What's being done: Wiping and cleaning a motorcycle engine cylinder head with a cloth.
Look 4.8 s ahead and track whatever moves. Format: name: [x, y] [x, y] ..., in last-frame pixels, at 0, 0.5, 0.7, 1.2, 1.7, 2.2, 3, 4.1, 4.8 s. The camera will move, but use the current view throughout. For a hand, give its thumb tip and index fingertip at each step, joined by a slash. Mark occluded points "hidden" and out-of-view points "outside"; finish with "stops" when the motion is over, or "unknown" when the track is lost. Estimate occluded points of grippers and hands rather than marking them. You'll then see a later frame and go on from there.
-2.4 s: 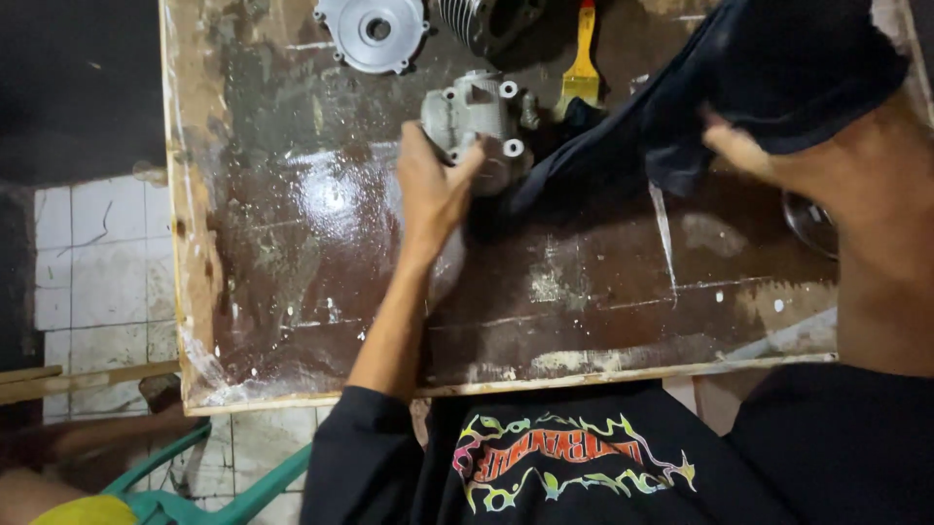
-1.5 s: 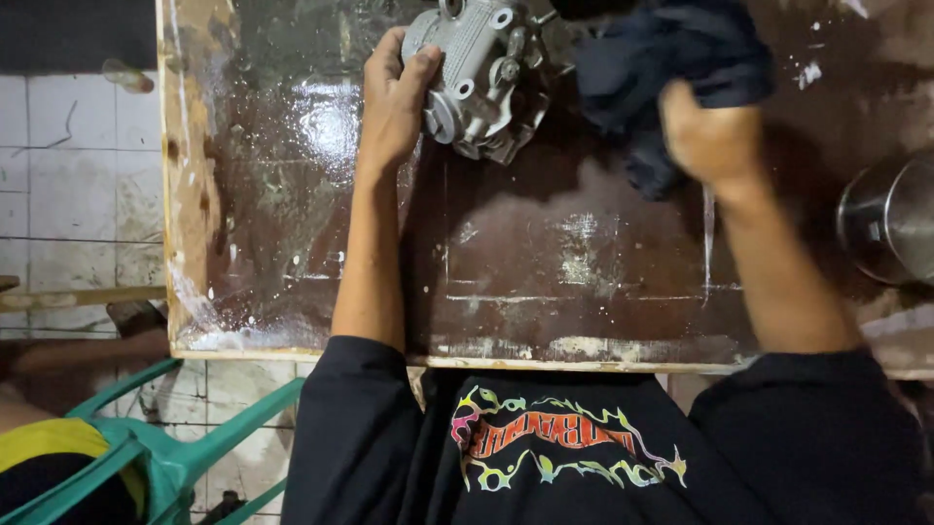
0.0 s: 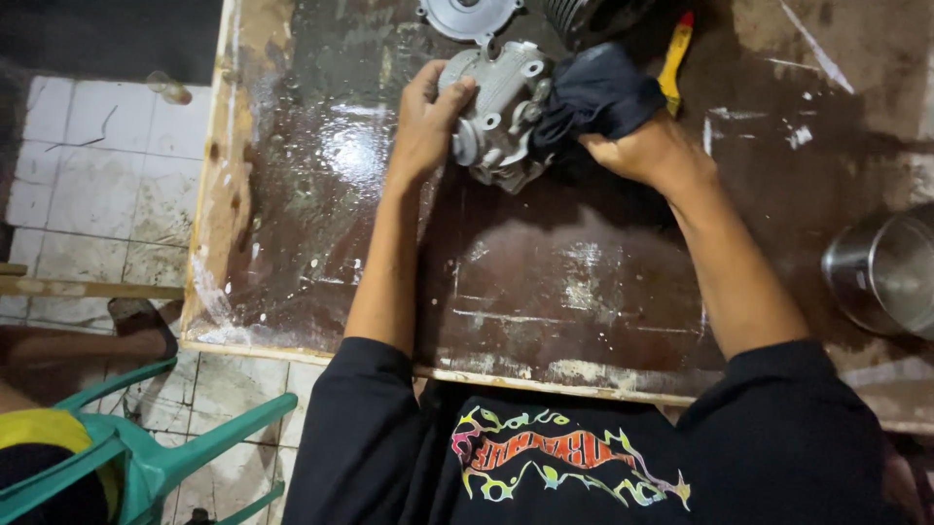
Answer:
grey metal cylinder head: [499, 114] [492, 111] [484, 96] [472, 106] [464, 88] [480, 95] stops
dark navy cloth: [595, 96] [597, 88] [582, 67] [550, 76] [543, 56] [618, 97] [705, 108] [556, 147] [560, 152]
left hand: [464, 80]/[467, 76] [451, 64]/[467, 69] [440, 53]/[460, 60] [450, 33]/[433, 34] [466, 64]/[415, 36] [463, 85]/[419, 47] [457, 85]/[418, 50] [471, 94]/[421, 48] [467, 93]/[423, 47]
right hand: [577, 126]/[566, 99] [581, 103]/[567, 90] [555, 95]/[543, 53] [542, 114]/[524, 83] [523, 85]/[512, 69] [573, 96]/[565, 82] [684, 171]/[705, 20] [541, 166]/[508, 137] [542, 172]/[511, 143]

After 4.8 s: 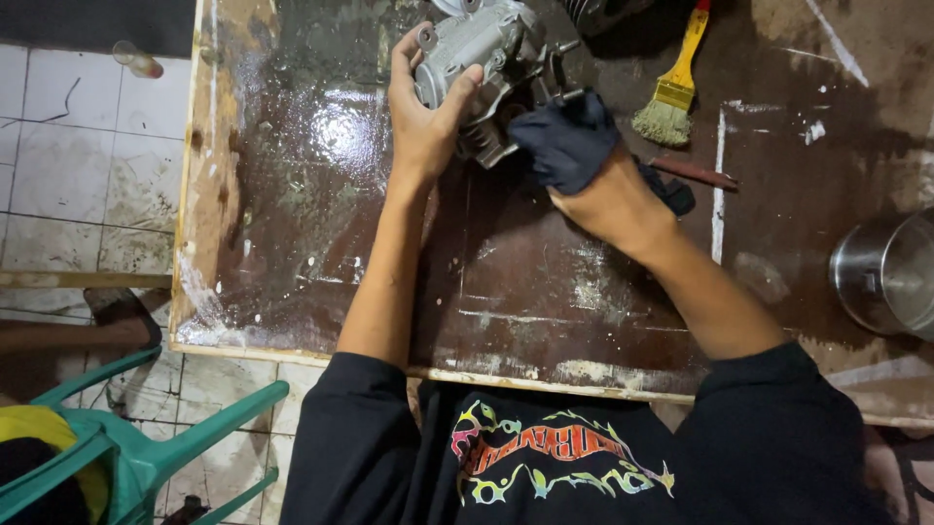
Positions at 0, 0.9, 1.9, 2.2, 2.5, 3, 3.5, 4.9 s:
dark navy cloth: [572, 143] [576, 154] [589, 118] [597, 122] [603, 118] [613, 130] [586, 135] [578, 121]
left hand: [475, 76]/[428, 24] [462, 62]/[428, 22] [457, 59]/[412, 18] [456, 56]/[412, 18] [458, 58]/[415, 24] [464, 63]/[414, 21] [456, 63]/[413, 26] [466, 81]/[411, 28]
right hand: [551, 164]/[521, 133] [539, 181]/[523, 149] [574, 125]/[563, 95] [570, 119]/[565, 98] [584, 89]/[572, 71] [584, 75]/[578, 61] [535, 34]/outside outside

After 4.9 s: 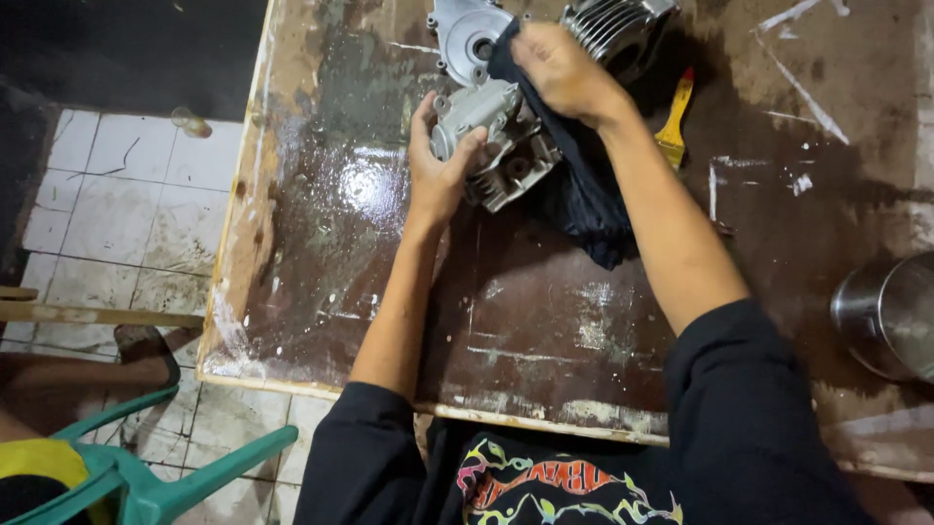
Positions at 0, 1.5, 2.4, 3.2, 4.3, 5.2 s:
dark navy cloth: [581, 168] [605, 194] [590, 197] [585, 177] [634, 161] [629, 179]
right hand: [522, 38]/[519, 43] [574, 175]/[578, 148] [574, 151]/[568, 126] [584, 154]/[587, 115] [649, 126]/[639, 96] [625, 143]/[616, 132]

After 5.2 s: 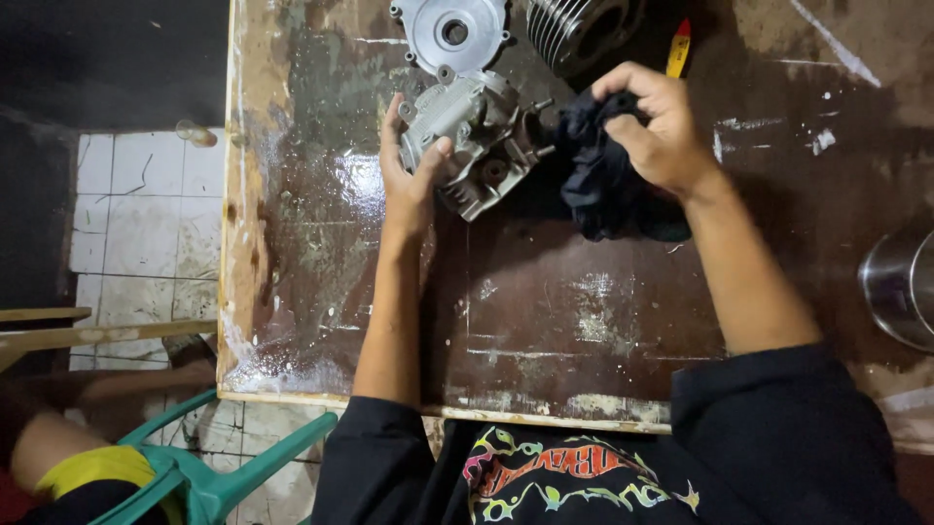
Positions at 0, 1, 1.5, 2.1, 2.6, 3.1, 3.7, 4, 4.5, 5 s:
dark navy cloth: [607, 168] [591, 180] [585, 188] [593, 202] [590, 206] [605, 183] [585, 189] [602, 176] [543, 188] [562, 189]
left hand: [445, 145]/[399, 94] [453, 150]/[400, 96] [448, 149]/[401, 97] [462, 156]/[402, 94] [470, 163]/[405, 97] [463, 159]/[400, 99] [443, 137]/[402, 108] [453, 141]/[403, 105] [440, 128]/[404, 106] [437, 128]/[399, 104]
right hand: [599, 128]/[587, 118] [577, 160]/[558, 140] [546, 136]/[540, 116] [561, 178]/[537, 157] [566, 180]/[545, 159] [585, 144]/[579, 126] [563, 148]/[531, 124] [587, 141]/[566, 123] [518, 136]/[504, 115] [531, 143]/[509, 120]

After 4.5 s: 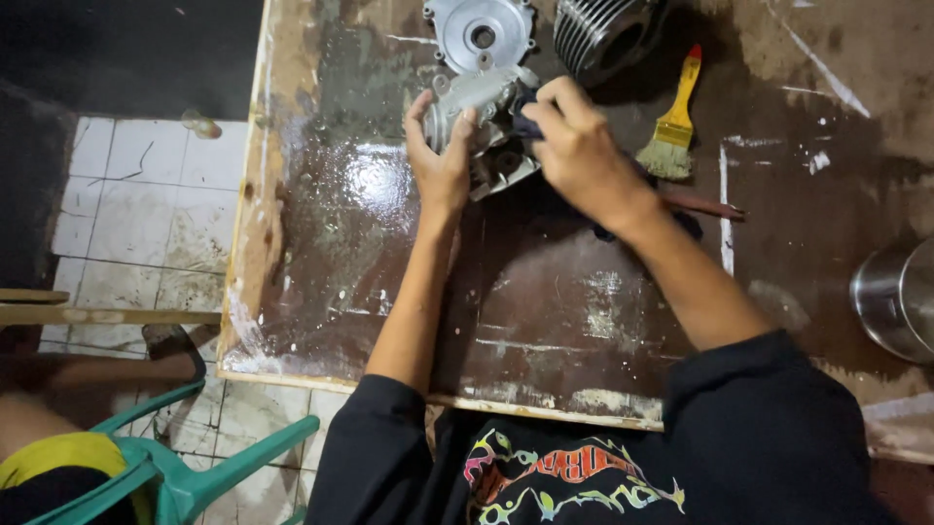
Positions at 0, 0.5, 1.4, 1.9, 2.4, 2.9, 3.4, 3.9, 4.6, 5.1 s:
grey metal cylinder head: [485, 128] [484, 128] [484, 132] [480, 130] [490, 128] [482, 132] [488, 122] [486, 117] [504, 130] [508, 131]
dark navy cloth: [562, 175] [580, 177] [589, 163] [586, 159] [628, 128] [595, 152] [567, 135] [571, 169] [578, 190] [583, 191]
left hand: [466, 109]/[430, 87] [465, 108]/[425, 84] [472, 118]/[423, 80] [473, 119]/[420, 76] [474, 124]/[424, 71] [478, 128]/[418, 69] [511, 95]/[437, 65] [500, 120]/[450, 72] [502, 126]/[494, 56] [506, 130]/[498, 58]
right hand: [543, 122]/[532, 100] [554, 130]/[536, 106] [524, 82]/[520, 71] [497, 91]/[519, 88] [590, 2]/[624, 35] [541, 125]/[539, 112] [596, 96]/[555, 92] [509, 85]/[511, 97] [557, 121]/[548, 136] [559, 113]/[553, 106]

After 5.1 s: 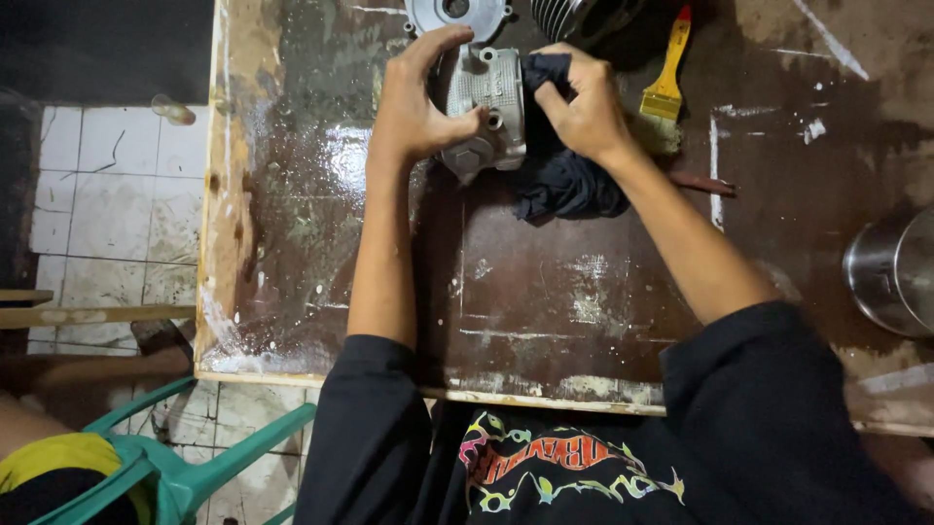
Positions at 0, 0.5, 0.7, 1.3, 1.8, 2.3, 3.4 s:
dark navy cloth: [566, 172] [562, 183] [564, 176] [570, 189] [576, 172] [557, 141] [553, 165]
right hand: [537, 90]/[530, 84] [539, 114]/[537, 113] [546, 86]/[540, 72] [536, 106]/[541, 104] [534, 123]/[557, 128] [544, 72]/[537, 73] [531, 87]/[514, 88]

